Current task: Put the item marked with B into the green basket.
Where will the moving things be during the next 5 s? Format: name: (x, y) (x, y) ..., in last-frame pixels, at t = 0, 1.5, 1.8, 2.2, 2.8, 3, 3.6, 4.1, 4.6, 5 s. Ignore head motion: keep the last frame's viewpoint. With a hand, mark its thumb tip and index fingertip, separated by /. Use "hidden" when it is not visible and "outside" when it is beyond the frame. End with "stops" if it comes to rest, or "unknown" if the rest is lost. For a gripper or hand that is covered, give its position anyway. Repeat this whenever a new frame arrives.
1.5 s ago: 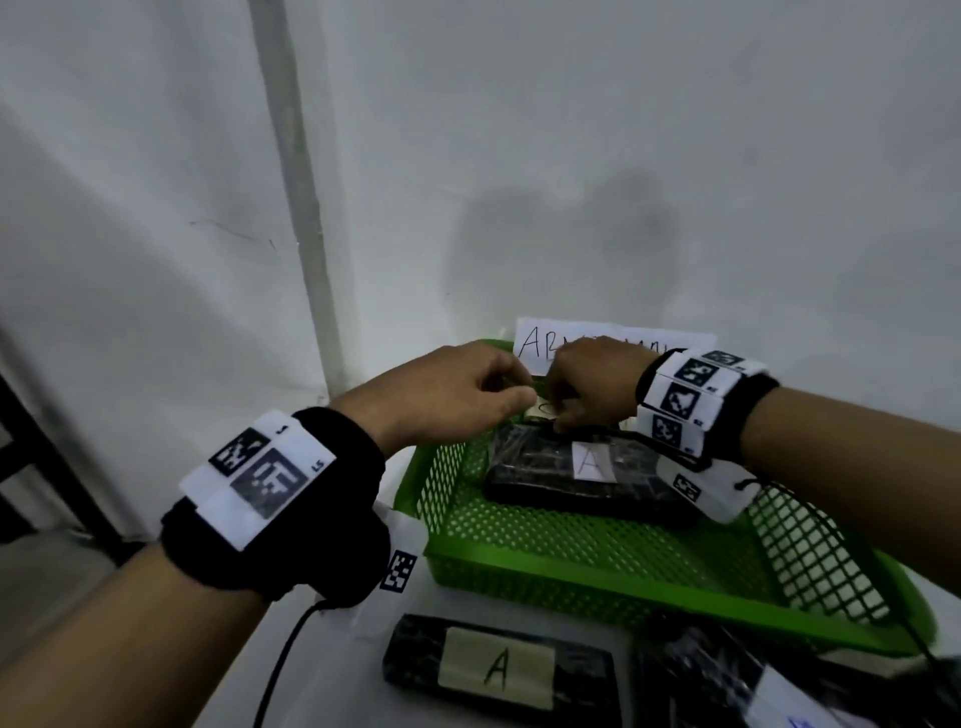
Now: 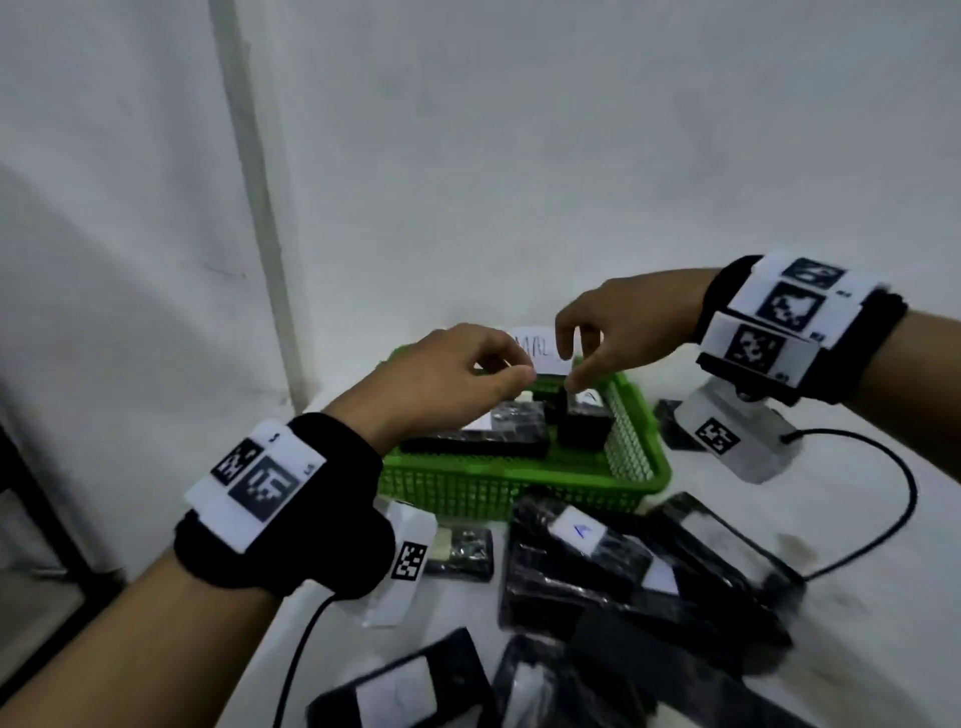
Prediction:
large black wrapped box with B label: hidden (606, 393) (613, 408) (622, 391) (658, 392) (654, 390) (633, 379) (623, 383) (671, 361) (631, 384)
left hand: (543, 368)/(539, 374) (606, 425)/(569, 364) (607, 447)/(577, 381) (614, 413)/(584, 359) (585, 386)/(604, 329) (575, 403)/(610, 339) (622, 433)/(572, 367) (606, 412)/(566, 372) (597, 386)/(604, 339) (626, 427)/(569, 337)
right hand: (556, 392)/(563, 360) (624, 405)/(604, 401) (633, 428)/(626, 395) (644, 416)/(657, 373) (636, 447)/(673, 331) (665, 424)/(697, 322) (660, 396)/(652, 370) (662, 388)/(680, 353) (671, 393)/(641, 375) (659, 403)/(644, 372)

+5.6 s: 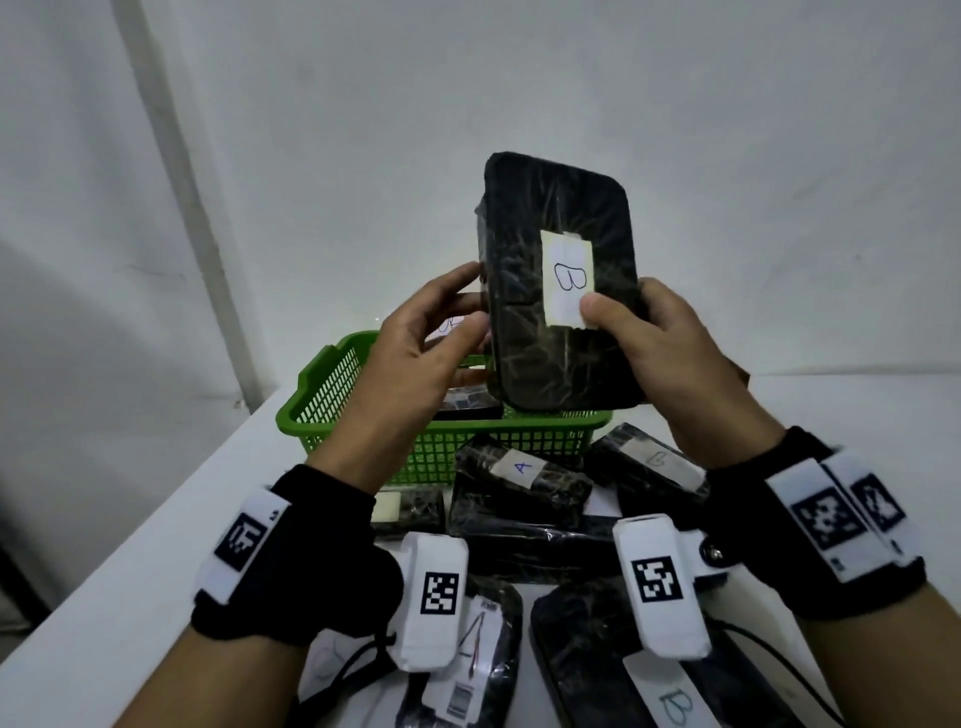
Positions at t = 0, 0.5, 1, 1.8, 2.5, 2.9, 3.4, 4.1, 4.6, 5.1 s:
large black wrapped box with B label: (562, 282) (532, 296) (538, 291) (529, 287) (518, 306) (553, 330) (530, 292) (533, 302) (510, 290) (537, 327)
left hand: (475, 313)/(477, 264) (471, 302)/(471, 276) (475, 294)/(469, 271) (485, 299)/(474, 252) (483, 299)/(454, 286) (521, 318)/(489, 279) (484, 283)/(468, 246) (492, 301)/(459, 268) (482, 359)/(452, 272) (522, 348)/(475, 268)
right hand: (581, 287)/(578, 290) (549, 311)/(586, 286) (561, 298)/(592, 272) (583, 305)/(568, 258) (571, 294)/(575, 275) (567, 324)/(628, 232) (548, 322)/(593, 247) (536, 313)/(579, 279) (555, 301)/(604, 221) (563, 327)/(575, 264)

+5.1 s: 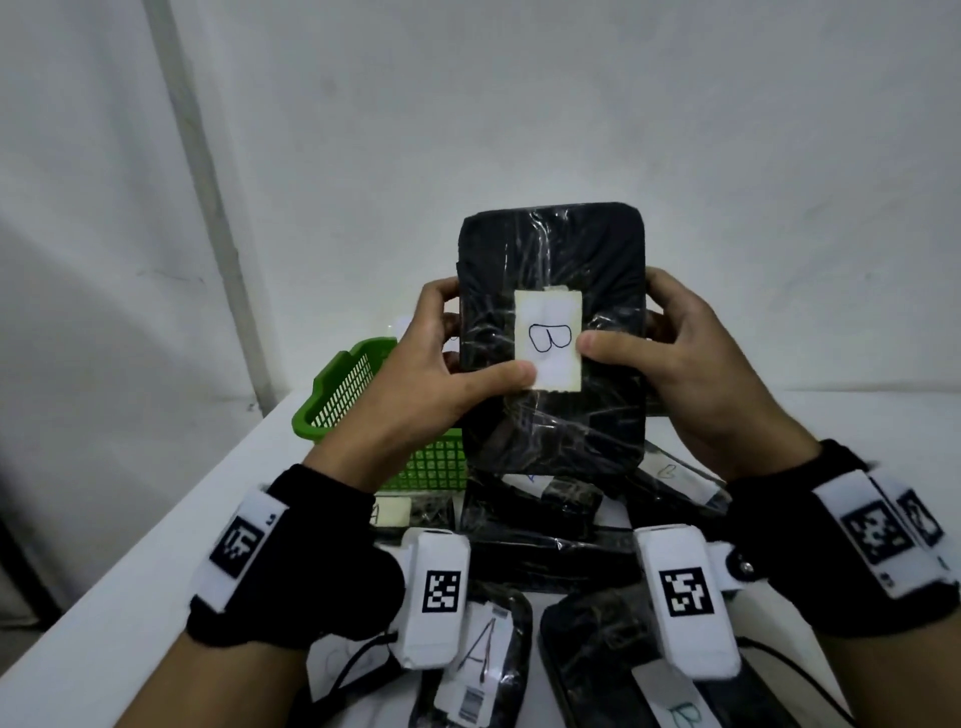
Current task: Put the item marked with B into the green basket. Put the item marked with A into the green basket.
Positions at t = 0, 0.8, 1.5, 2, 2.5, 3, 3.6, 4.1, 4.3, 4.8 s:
large black wrapped box with B label: (553, 339) (546, 311) (829, 300) (718, 406) (730, 411) (670, 430) stops
small black wrapped package with red A barcode label: (479, 659) (479, 659) (479, 659) (479, 659) (479, 659) (479, 659) (470, 661) (499, 367) (532, 311) (571, 338)
left hand: (538, 360)/(493, 281) (526, 345)/(488, 285) (745, 315)/(700, 270) (709, 400)/(681, 404) (713, 378)/(701, 384) (643, 447)/(620, 439) (482, 703)/(481, 580) (462, 376)/(445, 351) (515, 323)/(474, 279) (548, 340)/(532, 316)
right hand: (578, 340)/(590, 279) (594, 306)/(604, 274) (797, 273)/(827, 279) (691, 394)/(724, 416) (707, 383)/(739, 392) (618, 426)/(640, 415) (486, 661)/(481, 578) (516, 404)/(520, 356) (540, 302)/(549, 280) (570, 340)/(573, 318)

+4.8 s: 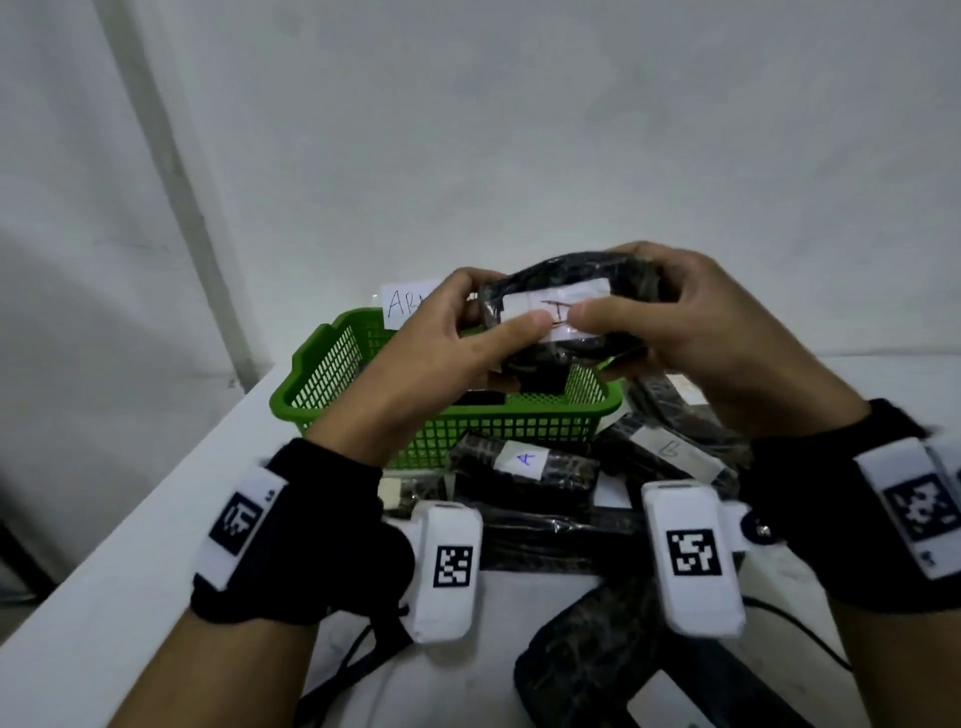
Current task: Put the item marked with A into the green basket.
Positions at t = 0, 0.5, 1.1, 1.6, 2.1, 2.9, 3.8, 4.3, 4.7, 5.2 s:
small black wrapped package with red A barcode label: (568, 308) (565, 311) (555, 308) (561, 300) (563, 306) (572, 296) (549, 320) (559, 339) (565, 277) (562, 300)
left hand: (543, 311)/(525, 284) (543, 322)/(515, 297) (524, 310)/(498, 286) (529, 273)/(518, 283) (548, 316)/(524, 268) (533, 272)/(534, 285) (519, 305)/(511, 267) (532, 330)/(512, 325) (510, 304)/(518, 290) (505, 269)/(542, 286)
right hand: (567, 310)/(571, 286) (550, 323)/(574, 306) (568, 293)/(564, 277) (567, 306)/(581, 242) (566, 317)/(571, 266) (571, 323)/(587, 240) (562, 286)/(561, 261) (557, 302)/(600, 244) (615, 238)/(535, 274) (546, 319)/(585, 228)

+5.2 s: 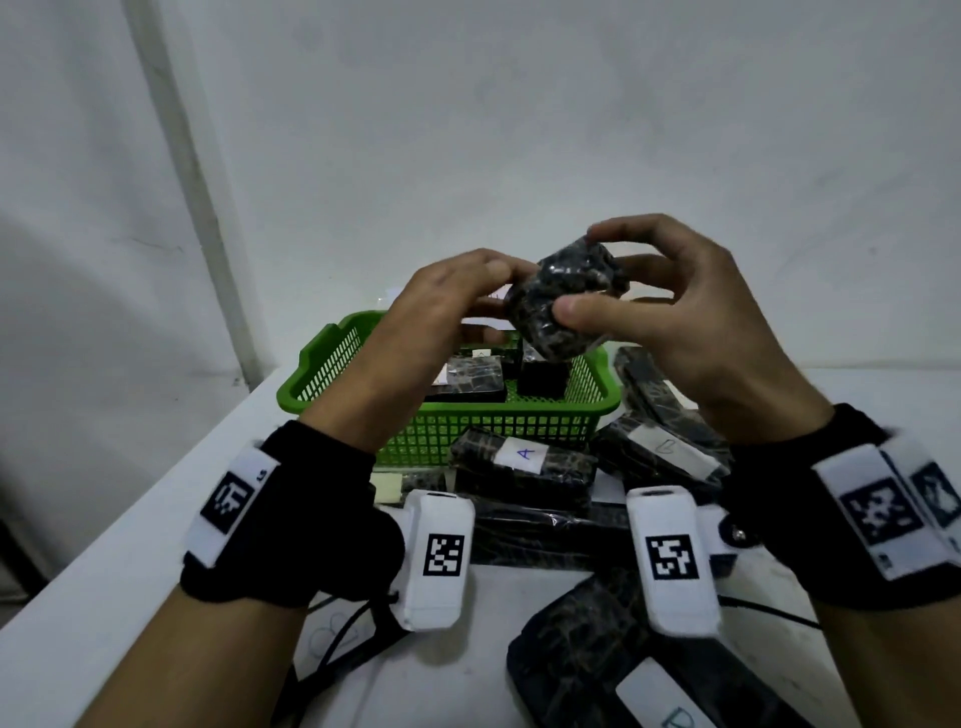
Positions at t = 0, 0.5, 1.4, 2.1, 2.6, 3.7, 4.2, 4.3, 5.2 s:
small black wrapped package with red A barcode label: (565, 299) (544, 301) (573, 296) (578, 319) (570, 307) (578, 313) (543, 323) (534, 325) (367, 382)
left hand: (511, 264)/(546, 283) (516, 310)/(510, 273) (525, 312)/(541, 257) (565, 340)/(548, 281) (549, 357)/(547, 277) (555, 355)/(552, 269) (476, 291)/(505, 283) (486, 290)/(503, 284) (326, 338)/(339, 323)
right hand: (549, 312)/(588, 229) (561, 305)/(564, 249) (558, 298)/(582, 295) (566, 323)/(580, 263) (571, 281)/(579, 290) (584, 272)/(589, 271) (541, 364)/(558, 315) (537, 362)/(550, 320) (373, 386)/(378, 375)

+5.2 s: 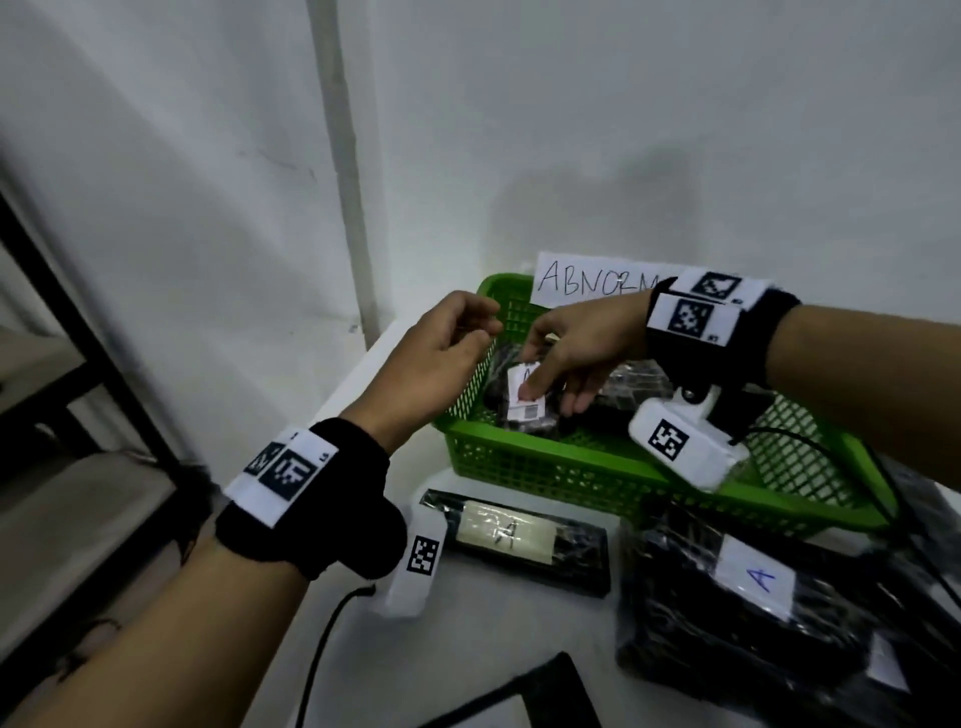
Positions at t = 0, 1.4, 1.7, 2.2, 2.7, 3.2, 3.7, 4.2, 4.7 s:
slim black wrapped package with yellow A label: (512, 537) (512, 537) (512, 537) (512, 537) (498, 521) (938, 430) (840, 408) (868, 422) (893, 425)
left hand: (484, 329)/(500, 311) (486, 338)/(507, 320) (491, 321)/(502, 305) (461, 427)/(436, 445) (427, 518)/(404, 501) (812, 412)/(818, 361) (827, 435)/(779, 395) (871, 412)/(820, 407) (864, 407)/(848, 426)
right hand: (526, 395)/(527, 373) (525, 429)/(537, 401) (513, 378)/(507, 333) (509, 549)/(529, 524) (517, 557)/(526, 504) outside (922, 455)/outside outside outside

